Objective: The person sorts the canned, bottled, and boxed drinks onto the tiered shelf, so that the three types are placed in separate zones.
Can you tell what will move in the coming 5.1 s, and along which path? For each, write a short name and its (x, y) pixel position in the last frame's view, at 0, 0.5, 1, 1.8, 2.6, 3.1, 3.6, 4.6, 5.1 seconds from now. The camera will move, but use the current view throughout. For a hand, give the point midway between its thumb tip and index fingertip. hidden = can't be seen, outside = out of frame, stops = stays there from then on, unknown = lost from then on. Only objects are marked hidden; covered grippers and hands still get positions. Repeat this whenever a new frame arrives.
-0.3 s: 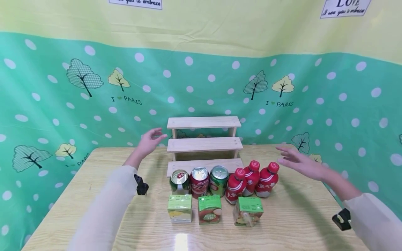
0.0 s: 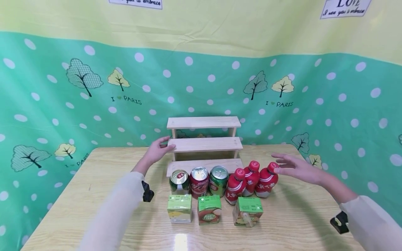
red plastic drink bottle: (267, 180) (267, 180) (267, 179) (266, 179) (268, 177) (273, 165) (273, 146) (239, 108) (219, 100)
right hand: (273, 164) (272, 176) (268, 176) (266, 177) (268, 173) (275, 160) (274, 142) (239, 100) (218, 93)

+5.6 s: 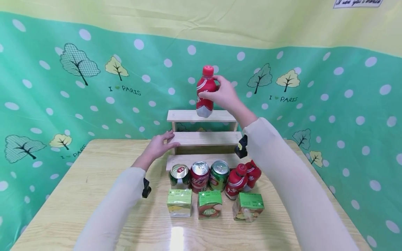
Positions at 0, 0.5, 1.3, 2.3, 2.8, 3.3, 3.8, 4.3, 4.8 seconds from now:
red plastic drink bottle: (205, 91) (195, 93) (188, 97) stops
right hand: (203, 85) (192, 85) (187, 89) (188, 91) (196, 92) (205, 95) (212, 103) (226, 114) (235, 132)

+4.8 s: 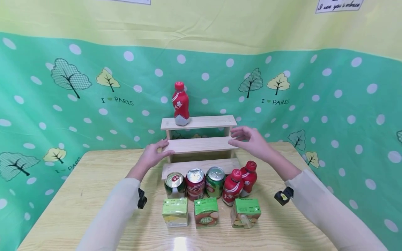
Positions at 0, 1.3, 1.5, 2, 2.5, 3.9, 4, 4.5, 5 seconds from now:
red plastic drink bottle: (248, 178) (248, 177) (247, 177) (248, 177) (252, 172) (234, 119) (231, 113) (218, 104) (208, 101)
right hand: (228, 137) (245, 178) (244, 179) (245, 177) (250, 170) (234, 112) (232, 107) (217, 96) (207, 94)

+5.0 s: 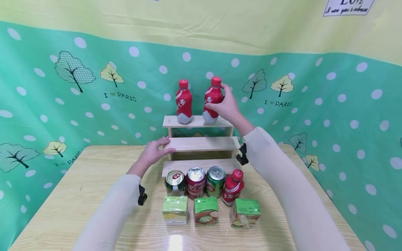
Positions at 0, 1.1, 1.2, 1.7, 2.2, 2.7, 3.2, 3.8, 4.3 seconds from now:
right hand: (211, 93) (207, 96) (206, 96) (205, 96) (205, 97) (210, 98) (212, 106) (218, 132) (228, 158)

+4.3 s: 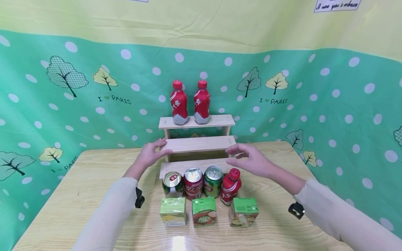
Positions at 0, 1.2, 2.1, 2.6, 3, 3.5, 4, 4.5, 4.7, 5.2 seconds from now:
red plastic drink bottle: (231, 187) (231, 187) (230, 186) (231, 187) (231, 185) (244, 162) (245, 123) (235, 102) (231, 99) (227, 101)
right hand: (225, 157) (231, 181) (227, 182) (225, 183) (226, 184) (242, 156) (243, 114) (234, 91) (231, 88) (226, 90)

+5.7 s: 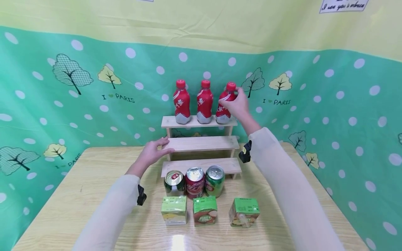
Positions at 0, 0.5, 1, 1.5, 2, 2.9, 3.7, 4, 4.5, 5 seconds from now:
right hand: (225, 93) (222, 92) (223, 92) (224, 93) (226, 105) (216, 150) (213, 175) stops

